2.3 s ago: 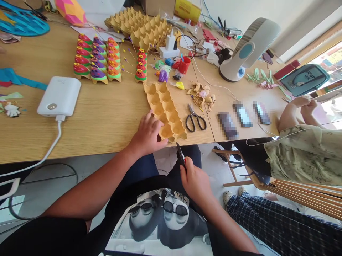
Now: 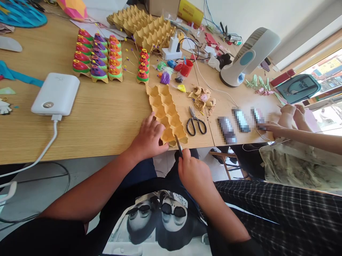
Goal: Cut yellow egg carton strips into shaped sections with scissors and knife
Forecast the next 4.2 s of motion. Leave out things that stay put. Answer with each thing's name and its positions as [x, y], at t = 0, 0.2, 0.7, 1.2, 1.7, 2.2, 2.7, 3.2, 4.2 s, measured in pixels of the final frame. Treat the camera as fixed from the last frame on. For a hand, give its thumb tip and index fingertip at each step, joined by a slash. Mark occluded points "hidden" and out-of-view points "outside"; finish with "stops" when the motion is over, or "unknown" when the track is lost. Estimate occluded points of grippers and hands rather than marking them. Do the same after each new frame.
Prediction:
left hand: [166, 142]/[165, 132] [166, 142]/[165, 132] [167, 142]/[165, 131] [166, 142]/[165, 132] [167, 142]/[165, 132] [169, 146]/[169, 139] [169, 144]/[166, 143] stops
right hand: [183, 159]/[184, 159] [182, 159]/[183, 159] [181, 157]/[182, 155] [181, 158]/[182, 158] [182, 160]/[184, 160] [180, 158]/[182, 157] [187, 164]/[187, 148] [186, 169]/[183, 152] [182, 166]/[179, 148]

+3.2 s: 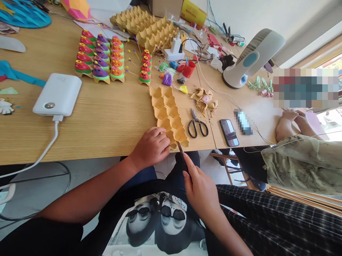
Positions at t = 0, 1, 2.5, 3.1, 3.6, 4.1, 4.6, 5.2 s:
red and black utility knife: [184, 159] [181, 153] [180, 151] [180, 152] [182, 159] [180, 152] [179, 150] [179, 149]
right hand: [187, 172]/[184, 154] [183, 169]/[180, 150] [181, 165]/[180, 147] [182, 167]/[180, 148] [184, 175]/[181, 156] [183, 169]/[180, 150] [182, 166]/[179, 147] [182, 165]/[179, 147]

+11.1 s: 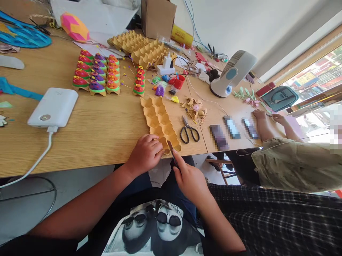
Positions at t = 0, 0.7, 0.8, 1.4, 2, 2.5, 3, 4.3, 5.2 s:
red and black utility knife: [175, 157] [177, 163] [177, 163] [174, 159] [173, 156] [173, 157] [174, 161] [173, 155] [170, 151]
right hand: [176, 169]/[173, 152] [180, 175]/[178, 156] [180, 175]/[177, 156] [177, 174]/[175, 156] [177, 171]/[173, 153] [177, 171]/[174, 154] [178, 174]/[175, 156] [175, 169]/[173, 152] [174, 165]/[171, 147]

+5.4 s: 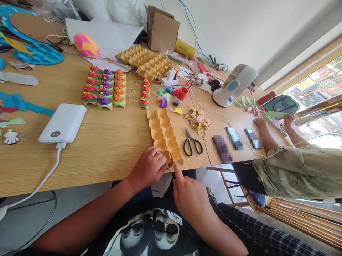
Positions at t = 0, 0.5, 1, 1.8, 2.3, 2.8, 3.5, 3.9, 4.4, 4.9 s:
two-row yellow egg carton strip: [165, 137] [165, 136] [165, 134] [167, 131] [167, 131] [167, 129] stops
red and black utility knife: [174, 165] [175, 167] [175, 165] [176, 161] [177, 162] [182, 157] [183, 151] [181, 158] [178, 157] [178, 157]
left hand: [167, 163]/[163, 167] [167, 163]/[165, 167] [166, 161]/[166, 165] [167, 157]/[167, 161] [169, 156]/[166, 160] [168, 154]/[167, 154] [171, 149]/[168, 151] stops
right hand: [178, 182]/[175, 163] [181, 184]/[176, 164] [181, 180]/[175, 163] [180, 176]/[176, 158] [180, 176]/[176, 159] [184, 166]/[179, 148] [185, 158]/[181, 143] [185, 166]/[180, 152] [182, 168]/[178, 154] [183, 169]/[178, 154]

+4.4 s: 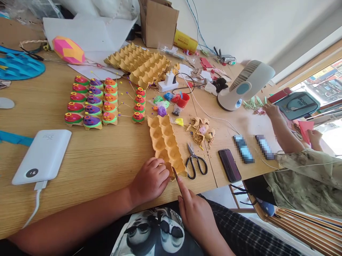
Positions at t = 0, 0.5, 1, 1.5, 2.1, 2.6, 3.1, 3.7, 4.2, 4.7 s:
two-row yellow egg carton strip: [166, 146] [166, 146] [166, 145] [167, 145] [167, 146] [169, 146] [168, 146] [165, 148] [164, 152] [164, 163]
red and black utility knife: [178, 183] [178, 182] [178, 181] [179, 183] [179, 184] [177, 184] [186, 153] [176, 131] [181, 130] [174, 132]
left hand: [169, 176]/[165, 179] [169, 176]/[166, 179] [169, 175]/[165, 179] [169, 175]/[165, 179] [168, 175]/[165, 178] [167, 175]/[164, 178] [165, 175]/[164, 177] [158, 158]/[160, 148] [161, 169]/[160, 155] [147, 150]/[152, 150]
right hand: [183, 198]/[178, 179] [183, 199]/[177, 179] [184, 198]/[178, 180] [183, 198]/[178, 180] [183, 200]/[178, 180] [182, 199]/[177, 180] [185, 160]/[184, 151] [176, 135]/[174, 129] [180, 134]/[179, 129] [175, 139]/[172, 130]

